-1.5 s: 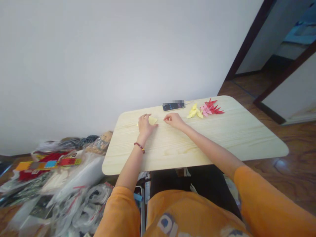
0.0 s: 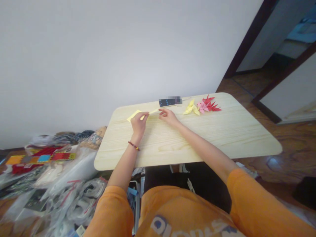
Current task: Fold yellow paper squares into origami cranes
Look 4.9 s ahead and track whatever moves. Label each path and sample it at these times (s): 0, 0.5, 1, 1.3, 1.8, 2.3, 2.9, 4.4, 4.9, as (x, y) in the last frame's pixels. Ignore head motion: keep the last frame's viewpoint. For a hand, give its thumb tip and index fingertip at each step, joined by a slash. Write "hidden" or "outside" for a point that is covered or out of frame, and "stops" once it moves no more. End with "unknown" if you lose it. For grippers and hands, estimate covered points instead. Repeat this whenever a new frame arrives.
yellow paper sheet: (151, 113) (172, 108) (170, 113) (169, 111) (173, 114) (173, 113) (175, 109) (173, 117) (174, 117)
left hand: (148, 114)/(149, 114) (163, 111)/(163, 111) (166, 111)/(166, 112) (168, 109)/(162, 104) (168, 109)/(167, 113) (172, 115)/(172, 114) (174, 114)/(172, 116) (171, 113)/(169, 113) (171, 113)/(169, 112)
right hand: (159, 117)/(158, 110) (174, 113)/(174, 112) (173, 112)/(173, 113) (172, 110)/(172, 108) (174, 109)/(176, 110) (174, 109)/(175, 109) (174, 110)/(177, 105) (173, 113)/(174, 113) (174, 112)/(173, 113)

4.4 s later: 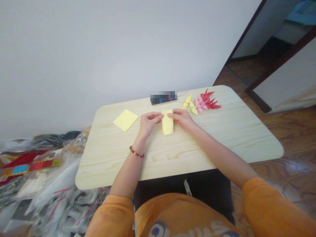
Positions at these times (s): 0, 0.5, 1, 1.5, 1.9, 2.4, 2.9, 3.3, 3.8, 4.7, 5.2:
yellow paper sheet: (167, 122) (168, 123) (168, 123) (169, 122) (167, 119) (165, 116) (166, 116) (166, 116) (165, 115) (168, 118) (162, 114)
left hand: (165, 116)/(162, 115) (165, 116)/(163, 113) (165, 116)/(163, 114) (166, 116)/(163, 115) (162, 113)/(159, 112) (159, 111)/(153, 110) (161, 112)/(161, 110) (164, 117)/(161, 109) (163, 116)/(159, 109) (166, 119)/(164, 111) (161, 116)/(157, 107)
right hand: (167, 116)/(168, 114) (168, 115)/(167, 115) (168, 115)/(168, 115) (167, 115)/(171, 115) (166, 113)/(169, 117) (163, 120)/(164, 121) (164, 119)/(164, 121) (164, 119)/(164, 120) (163, 120)/(165, 121) (167, 113)/(169, 118) (167, 114)/(172, 120)

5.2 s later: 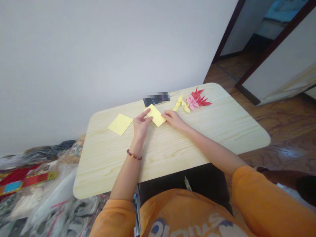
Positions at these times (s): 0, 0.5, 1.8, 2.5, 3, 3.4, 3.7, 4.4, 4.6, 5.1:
yellow paper sheet: (156, 115) (159, 116) (158, 119) (162, 117) (158, 115) (159, 115) (159, 115) (160, 116) (158, 114) (156, 118)
left hand: (155, 117)/(150, 109) (157, 117)/(152, 109) (154, 117)/(154, 115) (144, 118)/(144, 118) (154, 117)/(151, 115) (160, 119)/(157, 115) (163, 120)/(157, 115) (159, 119)/(156, 112) (151, 115)/(146, 110) (154, 116)/(150, 112)
right hand: (161, 115)/(166, 120) (162, 113)/(164, 116) (163, 113)/(164, 114) (166, 109)/(168, 111) (163, 112)/(164, 111) (162, 114)/(164, 117) (160, 115)/(164, 117) (164, 113)/(165, 109) (165, 114)/(164, 106) (161, 116)/(162, 117)

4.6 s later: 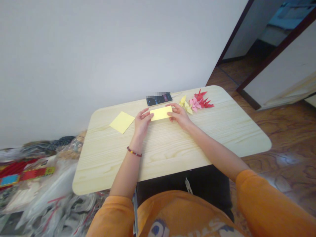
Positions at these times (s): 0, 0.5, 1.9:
yellow paper sheet: (161, 113) (158, 117) (165, 119)
left hand: (154, 114)/(149, 109) (157, 115)/(153, 111) (162, 115)/(160, 114)
right hand: (168, 113)/(167, 106) (164, 115)/(164, 117) (165, 114)/(166, 115)

